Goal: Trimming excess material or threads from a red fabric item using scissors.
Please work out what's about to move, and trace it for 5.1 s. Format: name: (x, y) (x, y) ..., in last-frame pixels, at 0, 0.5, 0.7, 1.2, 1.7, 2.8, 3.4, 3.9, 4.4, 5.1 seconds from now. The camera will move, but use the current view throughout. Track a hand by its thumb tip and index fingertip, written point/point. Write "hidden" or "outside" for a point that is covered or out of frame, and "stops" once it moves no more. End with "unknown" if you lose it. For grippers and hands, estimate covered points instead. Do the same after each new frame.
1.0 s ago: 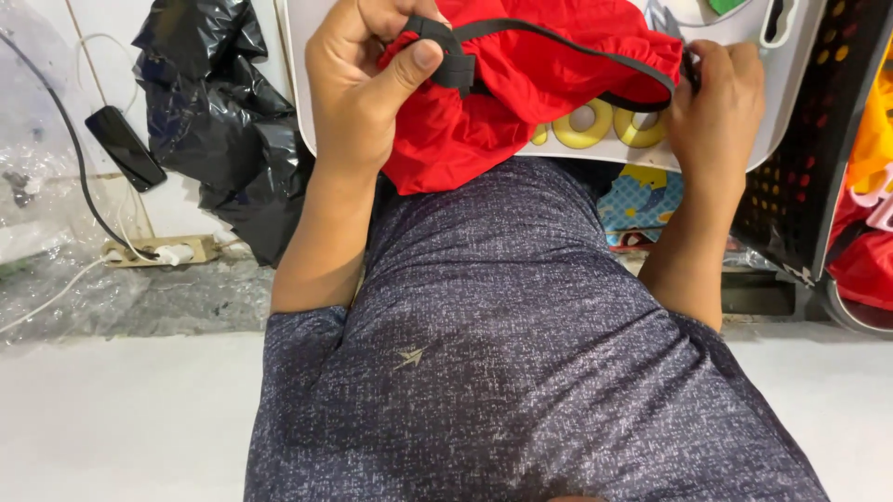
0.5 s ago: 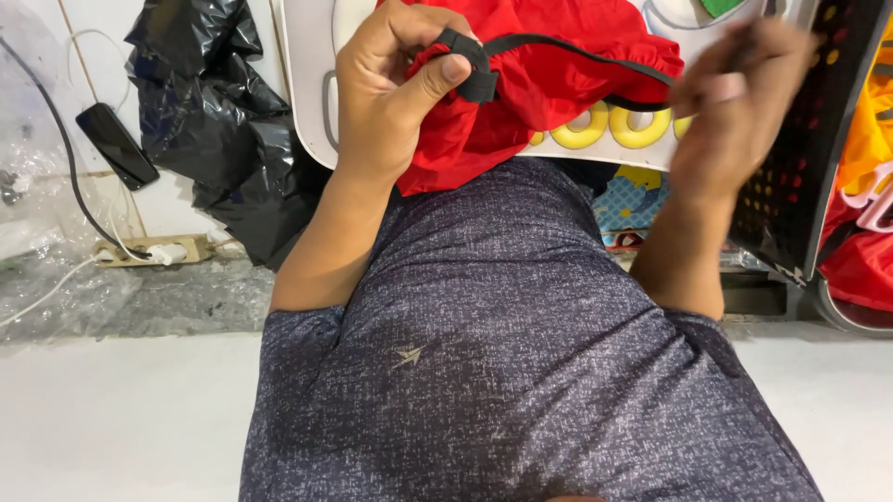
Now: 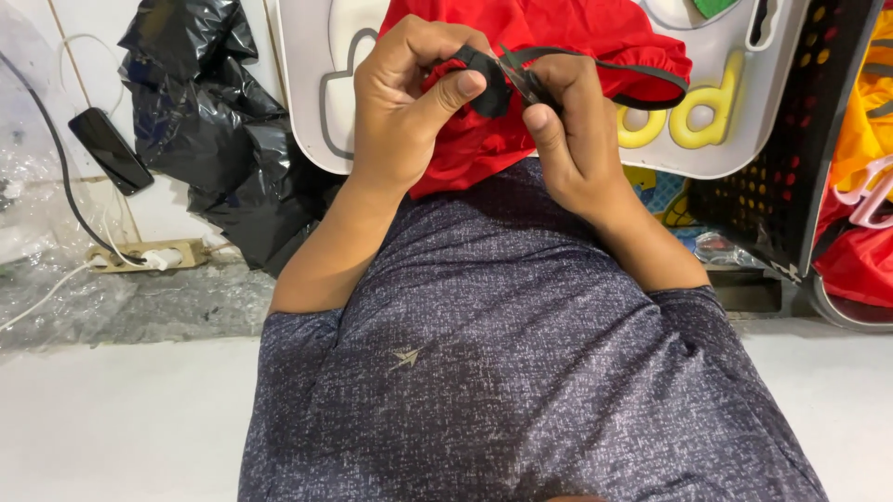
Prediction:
red fabric cover with black elastic trim: (516, 72) (516, 72) (520, 71) (520, 69) (518, 70) (514, 70) (527, 52) (537, 54) (512, 93) (500, 101)
small black thread snips: (527, 81) (519, 86) (523, 85) (522, 88) (526, 88) (550, 81) (531, 83) (569, 74) (594, 67) (550, 80)
left hand: (487, 85)/(466, 70) (496, 95)/(477, 76) (497, 96)/(479, 79) (494, 94)/(477, 77) (493, 94)/(476, 78) (490, 92)/(473, 78) (505, 93)/(498, 68) (499, 78)/(498, 45) (480, 45)/(477, 15) (484, 60)/(456, 39)
right hand: (528, 107)/(532, 76) (515, 106)/(533, 72) (516, 101)/(538, 76) (521, 113)/(535, 81) (520, 103)/(538, 83) (539, 100)/(562, 69) (525, 106)/(548, 70) (557, 100)/(577, 60) (589, 102)/(595, 59) (538, 97)/(559, 59)

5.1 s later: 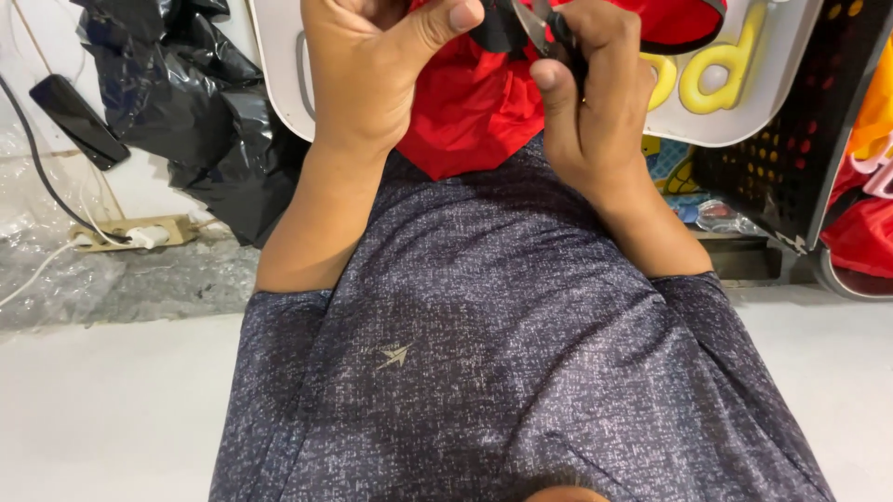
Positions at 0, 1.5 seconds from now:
left hand: (476, 13)/outside (487, 29)/outside

